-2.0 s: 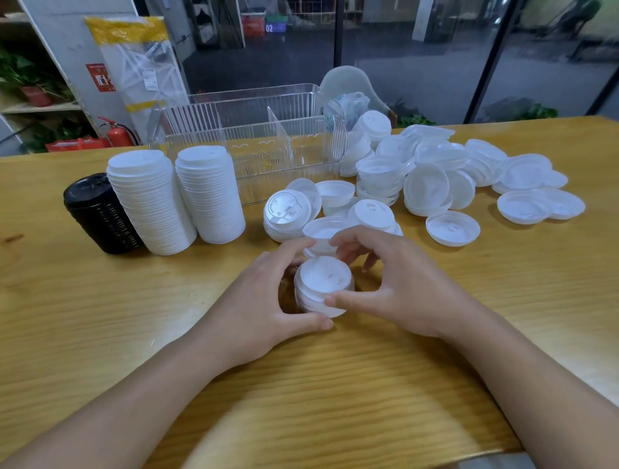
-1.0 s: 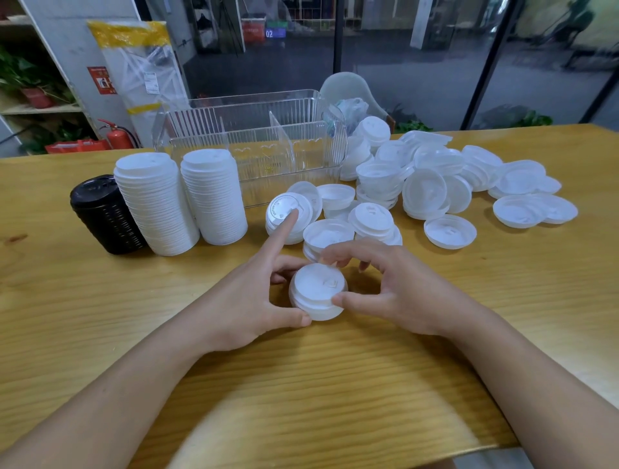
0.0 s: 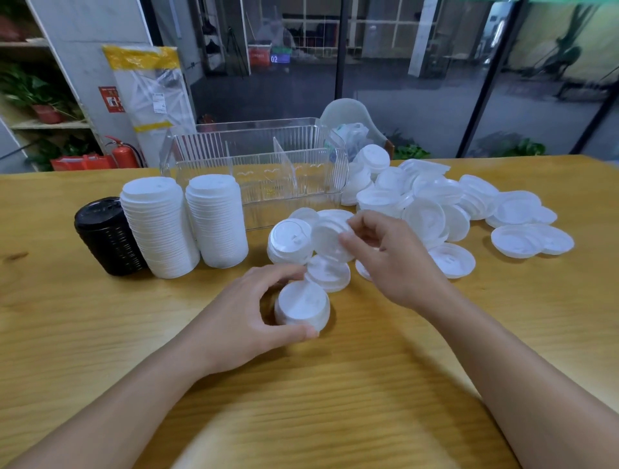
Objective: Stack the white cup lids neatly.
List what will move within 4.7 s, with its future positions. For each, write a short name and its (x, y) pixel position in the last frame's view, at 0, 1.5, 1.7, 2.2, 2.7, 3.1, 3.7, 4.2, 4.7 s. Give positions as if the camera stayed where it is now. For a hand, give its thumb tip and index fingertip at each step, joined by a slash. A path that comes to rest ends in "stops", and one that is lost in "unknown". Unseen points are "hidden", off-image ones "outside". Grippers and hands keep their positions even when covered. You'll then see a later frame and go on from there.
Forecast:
short stack of white lids: (303, 309) (303, 315) (300, 316) (292, 304) (289, 305) (303, 312) (302, 312) (284, 297) (286, 296)
white cup lid: (332, 239) (305, 298) (302, 299) (291, 292) (288, 293) hidden hidden hidden hidden
white cup lid: (328, 274) (328, 274) (328, 274) (326, 274) (338, 285) (309, 287) (304, 295) (283, 286) (286, 285)
white cup lid: (291, 236) (291, 236) (291, 236) (291, 236) (291, 236) (291, 236) (291, 236) (289, 234) (304, 230)
left hand: (316, 328)/(312, 272) (313, 345)/(301, 246) (317, 344)/(315, 270) (301, 323)/(300, 271) (295, 328)/(296, 267) (310, 331)/(302, 248) (314, 334)/(307, 255) (296, 313)/(288, 272) (295, 318)/(293, 267)
right hand: (343, 234)/(344, 242) (300, 320)/(306, 280) (303, 309)/(307, 273) (334, 283)/(326, 278) (318, 297)/(341, 264) (307, 296)/(311, 244) (305, 302)/(300, 257) (271, 248)/(298, 214) (307, 248)/(316, 213)

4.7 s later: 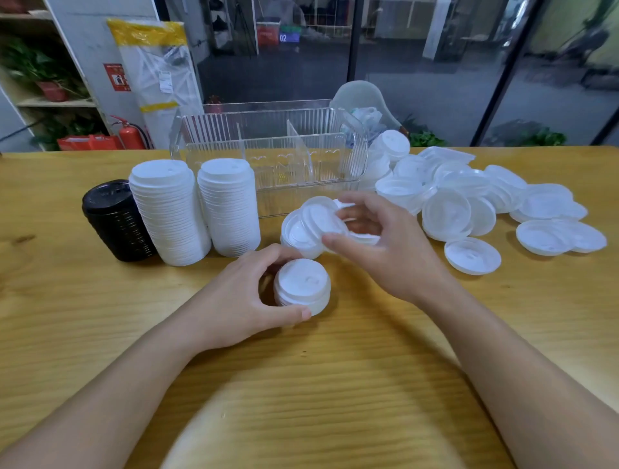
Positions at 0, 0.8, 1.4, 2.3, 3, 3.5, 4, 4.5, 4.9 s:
white cup lid: (324, 221) (303, 277) (306, 278) (307, 282) (307, 282) (305, 282) hidden hidden hidden
white cup lid: (298, 232) (298, 232) (306, 228) (329, 220) (313, 238) (323, 239) (306, 278) stops
white cup lid: hidden hidden hidden hidden hidden hidden (323, 225) (324, 225) (335, 233)
left hand: (311, 315)/(310, 260) (312, 321)/(302, 250) (331, 313)/(316, 251) (314, 270)/(298, 229) (303, 266)/(293, 216) (319, 311)/(300, 226) (321, 325)/(302, 232) (323, 307)/(313, 255) (322, 293)/(314, 256)
right hand: (326, 241)/(336, 204) (307, 290)/(300, 262) (329, 252)/(317, 230) (354, 218)/(344, 197) (318, 252)/(329, 218) (327, 258)/(334, 229) (317, 294)/(308, 255) (334, 255)/(332, 226) (355, 243)/(344, 226)

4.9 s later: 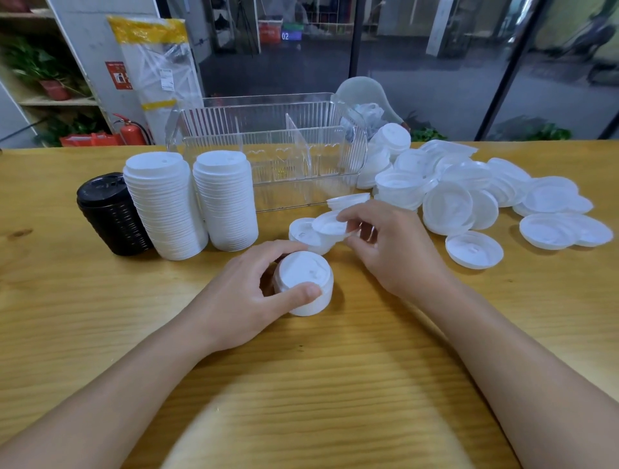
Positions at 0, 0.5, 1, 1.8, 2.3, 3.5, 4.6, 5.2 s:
white cup lid: (333, 225) (326, 226) (328, 223) (305, 269) (310, 271) (308, 275) hidden hidden
white cup lid: (307, 233) (307, 233) (307, 233) (307, 233) (312, 230) (317, 218) (309, 261) (306, 265)
left hand: (319, 286)/(311, 249) (294, 256)/(297, 232) (300, 264)/(299, 230) (322, 316)/(304, 216) (339, 299)/(328, 242) (300, 247)/(296, 208) (321, 318)/(298, 206) (330, 314)/(294, 206)
right hand: (354, 236)/(343, 219) (350, 211)/(350, 204) (323, 245)/(334, 206) (300, 287)/(304, 249) (324, 251)/(317, 238) (324, 246)/(332, 185) (301, 291)/(308, 248) (293, 290)/(303, 249)

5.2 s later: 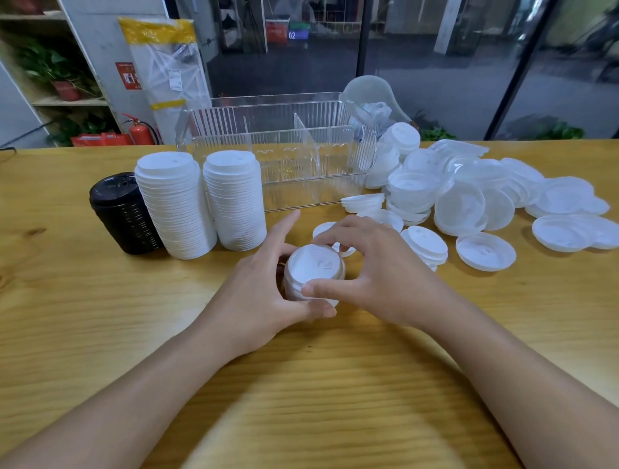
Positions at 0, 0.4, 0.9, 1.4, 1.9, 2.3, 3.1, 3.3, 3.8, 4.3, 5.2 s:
short stack of white lids: (312, 283) (309, 281) (310, 276) (309, 278) (306, 273) (304, 275) (351, 260) (358, 258) (359, 263) (366, 267) (364, 272)
white cup lid: (331, 236) (331, 236) (334, 235) (334, 223) (312, 252) (306, 260) (356, 246) (363, 244) (364, 249) (371, 253) hidden
white cup lid: (425, 243) (425, 243) (425, 243) (425, 243) (425, 243) (425, 243) (439, 243) (442, 242) (439, 250) (441, 239) (403, 254)
left hand: (339, 315)/(304, 206) (334, 310)/(296, 207) (331, 286)/(322, 232) (330, 285)/(311, 227) (332, 291)/(303, 221) (327, 303)/(286, 205) (375, 268)/(353, 221) (381, 273)/(364, 228) (370, 290)/(360, 237) (378, 289)/(368, 240) (386, 300)/(366, 246)
right hand: (303, 291)/(312, 249) (304, 286)/(311, 247) (336, 264)/(329, 239) (354, 226)/(342, 196) (326, 268)/(321, 239) (326, 276)/(311, 241) (417, 246)/(438, 222) (416, 243)/(439, 217) (417, 269)/(419, 217) (403, 248)/(414, 225) (361, 277)/(375, 238)

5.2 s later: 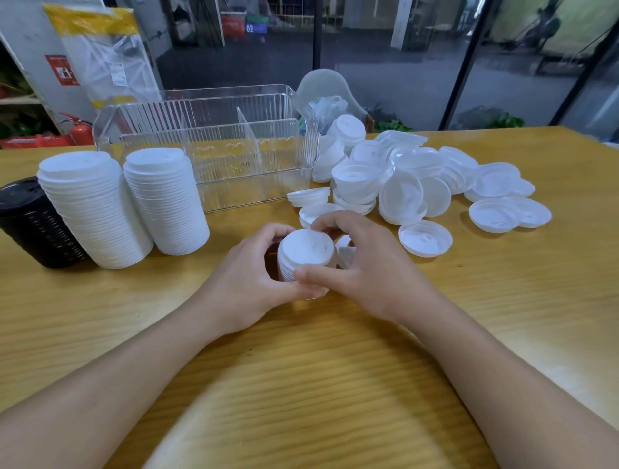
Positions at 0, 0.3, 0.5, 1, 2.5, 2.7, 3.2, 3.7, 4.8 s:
short stack of white lids: (305, 268) (302, 263) (301, 262) (300, 261) (290, 252) (294, 255) (306, 266) (306, 269) (295, 256)
white cup lid: (307, 249) (303, 247) (303, 246) (302, 244) (290, 234) (294, 237) (307, 248) (302, 253) hidden
white cup lid: (345, 252) (359, 251) (360, 255) (360, 250) hidden hidden hidden hidden hidden
white cup lid: (318, 214) (318, 214) (318, 214) (318, 214) (335, 227) (335, 228) (346, 217) (327, 222) (295, 239)
left hand: (325, 294)/(306, 241) (320, 290)/(298, 224) (318, 288)/(306, 235) (310, 279)/(301, 227) (301, 259)/(289, 225) (305, 263)/(294, 227) (314, 278)/(310, 234) (314, 287)/(305, 225) (311, 284)/(293, 212)
right hand: (298, 273)/(313, 232) (358, 259)/(354, 204) (366, 267)/(351, 220) (356, 267)/(356, 210) (342, 249)/(344, 245) (340, 245)/(352, 241) (357, 206)/(358, 199) (332, 241)/(332, 205) (352, 259)/(345, 246)

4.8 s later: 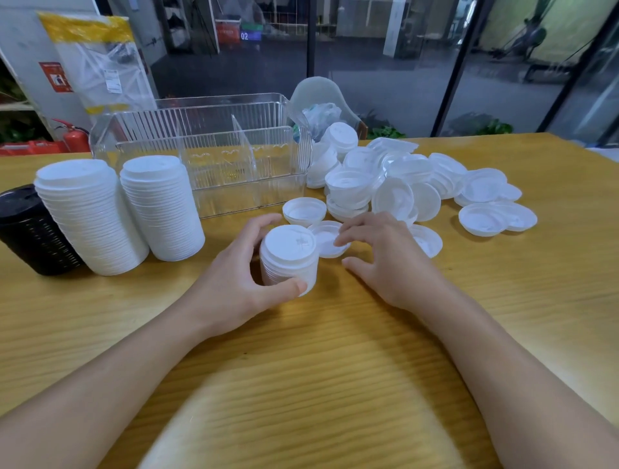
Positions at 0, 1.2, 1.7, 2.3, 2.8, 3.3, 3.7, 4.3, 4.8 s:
white cup lid: (329, 238) (340, 211) (298, 245) (285, 242) (282, 238) (283, 240) (285, 243) (285, 248) hidden
white cup lid: (304, 210) (304, 210) (304, 210) (303, 211) (316, 223) (330, 215) (321, 212) (307, 216) (289, 243)
left hand: (305, 288)/(287, 218) (304, 279)/(295, 224) (312, 289)/(290, 210) (297, 269)/(287, 228) (296, 265)/(286, 223) (296, 268)/(286, 223) (296, 271)/(290, 223) (302, 284)/(288, 225) (305, 279)/(285, 217)
right hand: (345, 263)/(339, 250) (340, 222)/(353, 199) (305, 264)/(305, 226) (322, 234)/(312, 204) (327, 240)/(324, 241) (330, 233)/(344, 233) (342, 214)/(334, 189) (318, 233)/(312, 208) (294, 269)/(295, 228)

